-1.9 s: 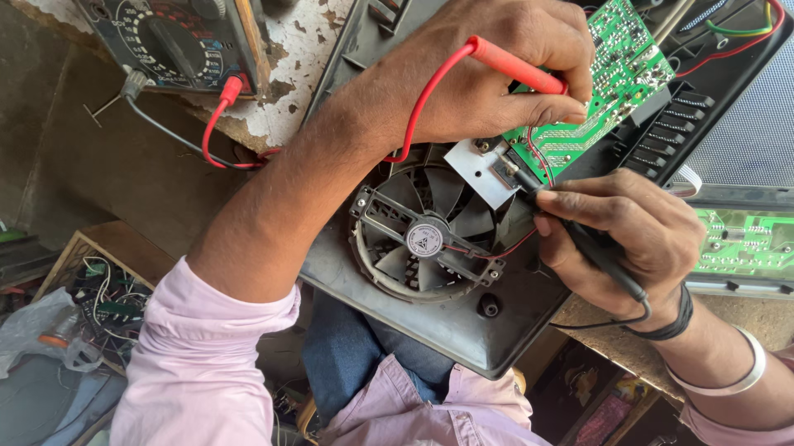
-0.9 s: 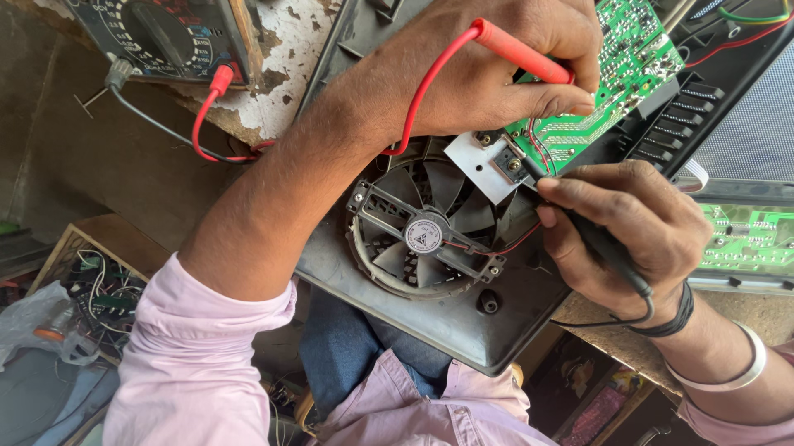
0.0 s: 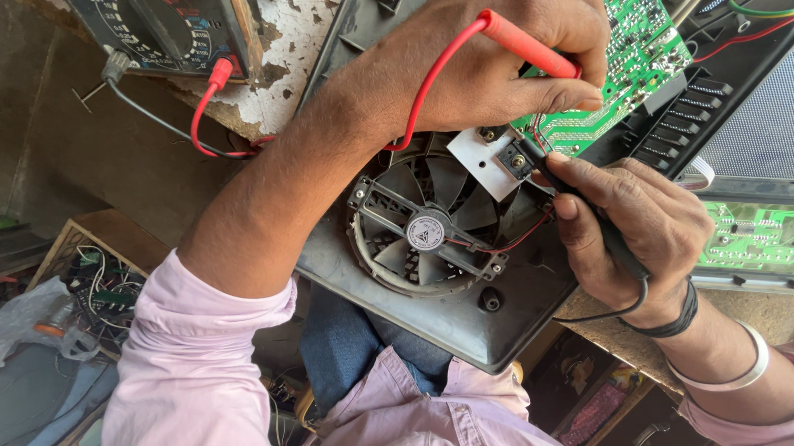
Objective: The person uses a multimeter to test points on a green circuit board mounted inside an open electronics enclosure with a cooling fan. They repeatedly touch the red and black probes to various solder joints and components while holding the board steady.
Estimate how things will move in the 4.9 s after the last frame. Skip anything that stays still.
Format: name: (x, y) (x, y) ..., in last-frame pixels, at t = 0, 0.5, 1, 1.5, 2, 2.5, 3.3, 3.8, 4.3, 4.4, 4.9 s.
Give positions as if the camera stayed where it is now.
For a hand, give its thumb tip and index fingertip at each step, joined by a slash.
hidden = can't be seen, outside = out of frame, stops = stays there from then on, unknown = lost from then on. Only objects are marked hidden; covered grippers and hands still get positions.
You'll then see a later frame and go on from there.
red multimeter probe: (532, 48) (532, 48) (535, 49) (530, 49) (529, 51) (530, 49) (534, 49) (539, 51) outside outside (511, 1)
black multimeter probe: (591, 211) (588, 214) (574, 224) (579, 225) (606, 216) (590, 221) (592, 210) (618, 221) (613, 219) (615, 220) (619, 216)
left hand: (583, 107)/(571, 78) (582, 105)/(569, 77) (581, 106)/(573, 81) (579, 106)/(570, 81) (588, 110)/(567, 80) (576, 102)/(569, 81) (588, 113)/(572, 79) (616, 114)/(591, 76) (626, 66)/(575, 53) (586, 68)/(539, 70) (573, 77)/(520, 72)
right hand: (556, 190)/(559, 154) (559, 190)/(562, 163) (545, 205)/(537, 174) (549, 215)/(540, 185) (578, 192)/(574, 185) (565, 206)/(552, 185) (568, 198)/(565, 171) (590, 194)/(596, 177) stops

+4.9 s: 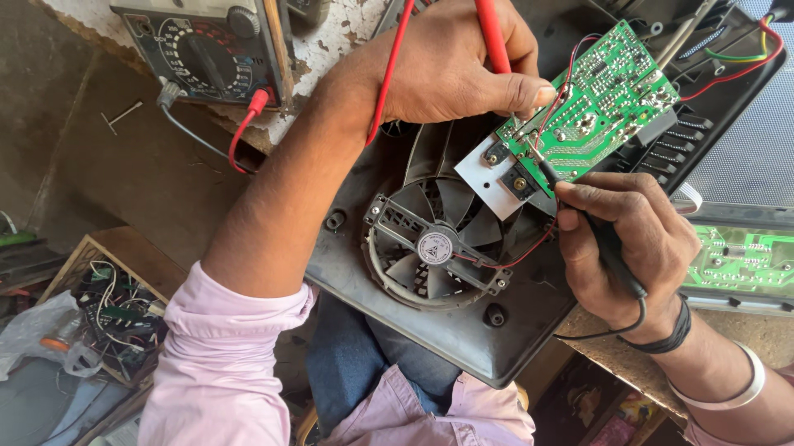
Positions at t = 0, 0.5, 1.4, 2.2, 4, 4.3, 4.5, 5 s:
red multimeter probe: (495, 43) (496, 38) (503, 33) (506, 37) (611, 18) (603, 22) (602, 21) (576, 49)
black multimeter probe: (593, 224) (592, 218) (582, 208) (601, 203) hidden (666, 147) (668, 143) (626, 236)
left hand: (549, 105)/(505, 102) (552, 102)/(519, 99) (558, 101)/(516, 98) (569, 122)/(536, 122) (652, 122)/(610, 124) (648, 123)/(605, 125) (646, 122)/(601, 124) (612, 149)/(546, 121)
right hand: (570, 202)/(573, 188) (565, 195)/(568, 178) (553, 198)/(565, 169) (597, 195)/(603, 172) unknown

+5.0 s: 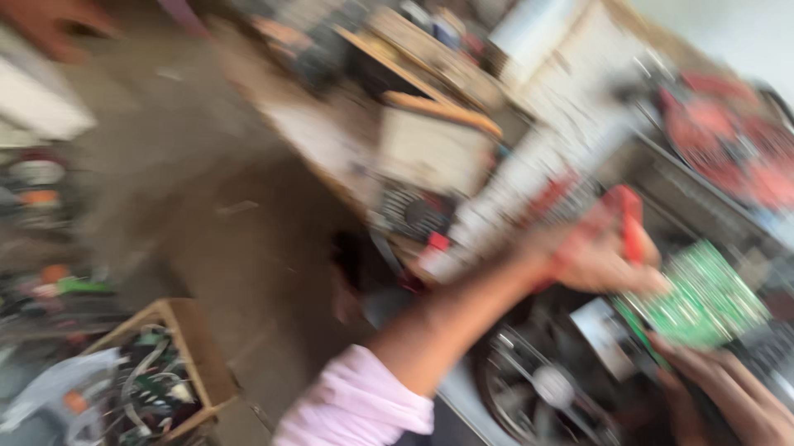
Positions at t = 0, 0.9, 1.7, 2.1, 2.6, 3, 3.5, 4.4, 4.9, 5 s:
red multimeter probe: (633, 233) (574, 223) (575, 232) (577, 233) (571, 222) (568, 226) (560, 223) (563, 219) (557, 221) (559, 225)
black multimeter probe: (676, 369) (659, 368) (651, 362) (652, 361) (673, 370) (688, 382) (693, 382) (689, 377) (640, 360) (636, 362)
left hand: (663, 296)/(611, 272) (618, 278)/(584, 272) (614, 274)/(586, 269) (616, 275)/(588, 270) (608, 269)/(596, 273) (608, 275)/(593, 277) (597, 271)/(582, 280) (598, 267)/(590, 273) (596, 270)/(575, 267) (599, 273)/(577, 268)
right hand: (669, 371)/(668, 343) (637, 354)/(640, 338) (627, 342)/(630, 329) (630, 343)/(632, 327) (649, 356)/(652, 331) (661, 368)/(667, 340) (670, 377)/(679, 346) (667, 370)/(676, 336) (624, 352)/(621, 320) (619, 348)/(614, 322)

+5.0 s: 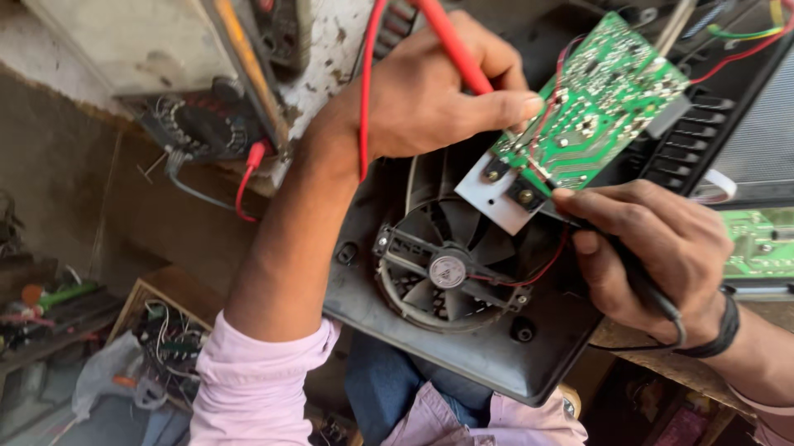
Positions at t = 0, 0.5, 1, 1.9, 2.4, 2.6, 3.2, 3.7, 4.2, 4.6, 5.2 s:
red multimeter probe: (458, 52) (476, 64) (473, 65) (474, 64) (476, 62) (476, 64) (477, 69) (478, 71) (480, 74) stops
black multimeter probe: (608, 240) (617, 246) (620, 248) (604, 244) (622, 254) (631, 262) (626, 263) (597, 258) (595, 256) (594, 259) (599, 263)
right hand: (583, 223)/(570, 187) (590, 215)/(571, 185) (586, 217)/(568, 192) (573, 215)/(556, 187) (585, 220)/(586, 203) (592, 226)/(593, 211) (580, 229)/(583, 205) (564, 238)/(545, 208) (559, 234)/(565, 200) (562, 234)/(549, 211) (571, 254)/(546, 223)

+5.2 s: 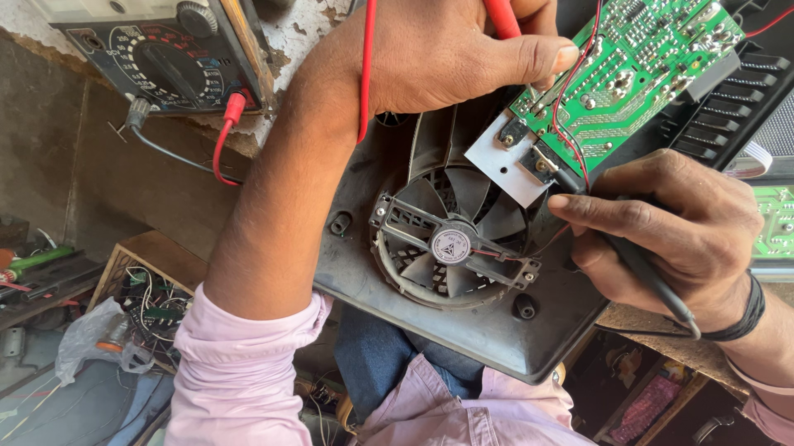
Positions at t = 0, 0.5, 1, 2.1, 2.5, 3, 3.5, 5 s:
red multimeter probe: (502, 17) (506, 11) outside outside (498, 5) (500, 12) (496, 4) (500, 11)
black multimeter probe: (620, 244) (636, 242) (659, 232) (651, 230) (631, 200) (634, 202) (646, 156) (647, 155)
left hand: (577, 57)/(526, 67) (582, 55)/(529, 62) (564, 58)/(541, 60) (572, 59)/(539, 62) (572, 60)/(530, 69) (575, 58)/(521, 54) (584, 57)/(530, 59) (578, 54)/(529, 55)
right hand: (586, 233)/(564, 198) (599, 223)/(585, 195) (599, 202)/(603, 170) (598, 197)/(593, 166) (617, 200)/(615, 136) (617, 196)/(606, 148) (635, 161)/(653, 103) (634, 158)/(642, 98)

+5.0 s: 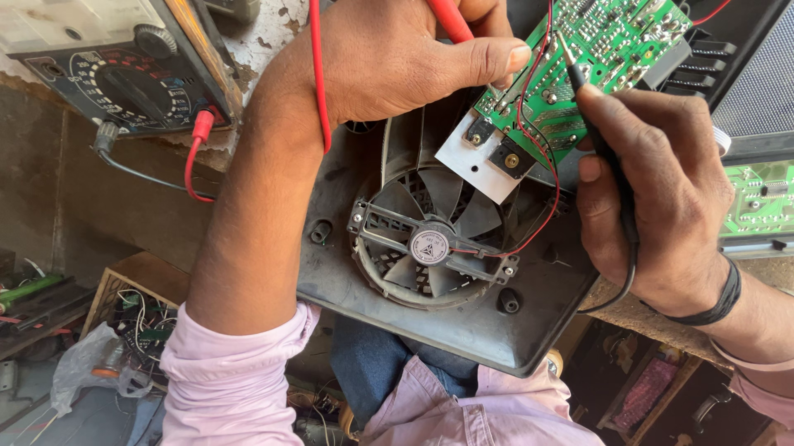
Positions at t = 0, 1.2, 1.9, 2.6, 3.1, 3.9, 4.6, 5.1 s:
black multimeter probe: (603, 149) (596, 195) (619, 221) (619, 228) (621, 229) (618, 231) (631, 237) (617, 225)
left hand: (527, 56)/(483, 59) (531, 59)/(490, 70) (531, 62)/(502, 62) (528, 63)/(497, 63) (528, 61)/(494, 62) (542, 59)/(495, 66) (532, 57)/(489, 62) (536, 54)/(515, 51)
right hand: (592, 152)/(593, 94) (562, 167)/(593, 138) (583, 188)/(612, 173) (579, 193)/(606, 176) (579, 196)/(608, 179) (576, 198)/(604, 181) (580, 196)/(608, 184) (576, 193)/(599, 176)

